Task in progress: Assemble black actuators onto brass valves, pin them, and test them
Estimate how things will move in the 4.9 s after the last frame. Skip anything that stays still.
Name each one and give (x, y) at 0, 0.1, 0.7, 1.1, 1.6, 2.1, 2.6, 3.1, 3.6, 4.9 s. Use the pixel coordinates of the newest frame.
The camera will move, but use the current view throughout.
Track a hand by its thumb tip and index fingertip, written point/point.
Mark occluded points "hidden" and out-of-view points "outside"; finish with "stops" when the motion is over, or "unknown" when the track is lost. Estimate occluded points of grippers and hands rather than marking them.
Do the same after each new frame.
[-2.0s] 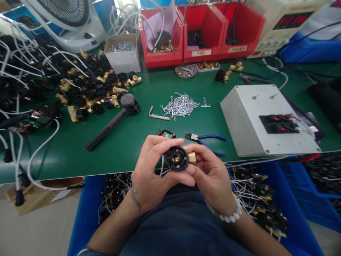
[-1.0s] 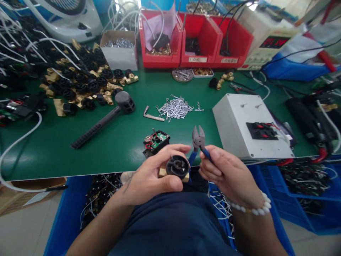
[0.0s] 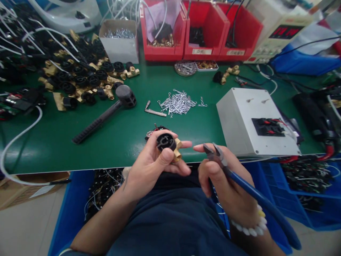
brass valve with black collar: (169, 146) (171, 148) (171, 147) (172, 151) (171, 156) (176, 154) (175, 157) (176, 159) (178, 157) (170, 153)
blue-handled cutting pliers: (232, 174) (223, 170) (209, 167) (205, 167) (205, 166) (208, 162) (208, 162) (211, 161) (209, 161) (203, 136)
left hand: (178, 148)/(176, 140) (178, 147)/(179, 138) (189, 159)/(176, 132) (196, 167)/(179, 140) (191, 165)/(183, 148) (194, 163)/(188, 143) (196, 161)/(186, 150) (199, 162)/(188, 153) (199, 161)/(188, 151) (186, 155)/(177, 149)
right hand: (205, 162)/(194, 148) (203, 163)/(190, 155) (200, 157)/(186, 177) (196, 154)/(186, 182) (197, 157)/(189, 184) (204, 154)/(193, 182) (201, 154)/(190, 183) (204, 152)/(193, 182) (202, 153)/(192, 184) (195, 143)/(198, 139)

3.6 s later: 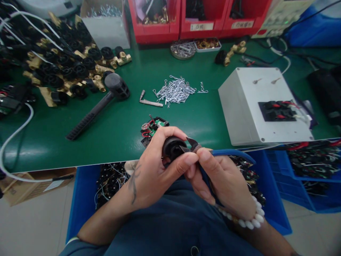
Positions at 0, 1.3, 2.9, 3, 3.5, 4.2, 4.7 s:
brass valve with black collar: (173, 149) (165, 145) (172, 153) (172, 157) (177, 144) (201, 161) (192, 153)
black actuator with circuit board and cable: (154, 128) (154, 128) (160, 121) (161, 126) (166, 116) (188, 124) (178, 125)
blue-handled cutting pliers: (205, 154) (203, 125) (201, 124) stops
left hand: (197, 153)/(184, 142) (181, 147)/(172, 141) (150, 134)/(156, 99) (154, 137)/(159, 98) (183, 155)/(163, 98) (199, 166)/(183, 115) (191, 158)/(175, 121)
right hand: (199, 144)/(189, 178) (195, 134)/(198, 129) (178, 158)/(169, 153) (180, 156)/(169, 161) (182, 142)/(175, 141) unknown

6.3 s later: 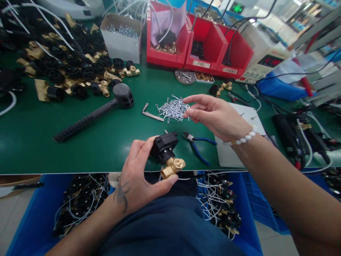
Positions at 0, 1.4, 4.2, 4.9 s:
brass valve with black collar: (172, 166) (174, 172) (177, 158) (176, 159)
black actuator with circuit board and cable: (165, 144) (170, 147) (172, 140) (173, 140)
blue-handled cutting pliers: (197, 143) hidden (321, 131) (308, 125)
small metal cotter pin: (185, 112) hidden (174, 147) (174, 147)
left hand: (169, 169)/(160, 138) (174, 171)/(167, 138) (176, 164)/(172, 131) (176, 165)/(172, 132)
right hand: (184, 111)/(183, 105) (180, 153)/(173, 148) (260, 127)/(258, 108) (236, 132)/(223, 117)

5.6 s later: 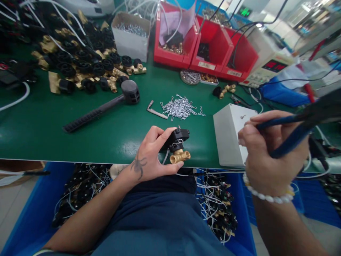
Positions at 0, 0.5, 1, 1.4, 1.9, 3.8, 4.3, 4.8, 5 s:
blue-handled cutting pliers: (301, 124) (195, 144) (195, 146) stops
black rubber mallet: (117, 101) (117, 101) (117, 101) (117, 101) (122, 107) hidden (223, 154) (270, 146) (224, 151)
right hand: (239, 129)/(237, 123) (189, 149)/(195, 139) (183, 144)/(184, 149) (161, 112)/(157, 101) (95, 104)/(116, 115) unknown

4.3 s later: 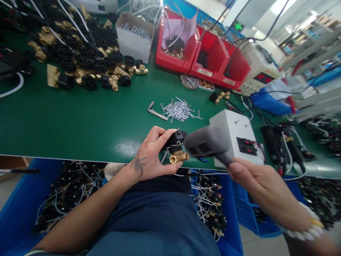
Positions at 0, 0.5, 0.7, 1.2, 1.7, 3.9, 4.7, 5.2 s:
black rubber mallet: (221, 154) (263, 148) (222, 152) (186, 128) (183, 131) hidden (207, 153) (235, 151)
small metal cotter pin: (175, 145) (175, 144) (176, 144) (179, 148) (181, 149) (184, 142) stops
left hand: (178, 159)/(179, 131) (178, 158)/(179, 130) (179, 158)/(179, 131) (181, 161)/(178, 138) (182, 161)/(179, 142) (180, 157)/(174, 145) stops
right hand: (230, 164)/(239, 185) (254, 154)/(243, 180) (212, 161)/(218, 175) (183, 146)/(186, 145) (187, 148)/(189, 150) unknown

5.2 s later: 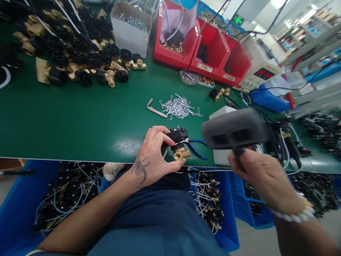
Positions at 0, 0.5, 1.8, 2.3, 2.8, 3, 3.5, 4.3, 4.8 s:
blue-handled cutting pliers: (194, 146) (194, 146) (194, 141) (220, 138) (205, 145) (199, 148) (284, 137) (194, 146) (227, 138)
black rubber mallet: (237, 149) (249, 146) (117, 92) stops
small metal cotter pin: (183, 142) (183, 140) hidden (177, 141) stops
right hand: (241, 151)/(236, 172) (232, 149)/(231, 173) (193, 142)/(199, 127) (228, 145)/(209, 148) unknown

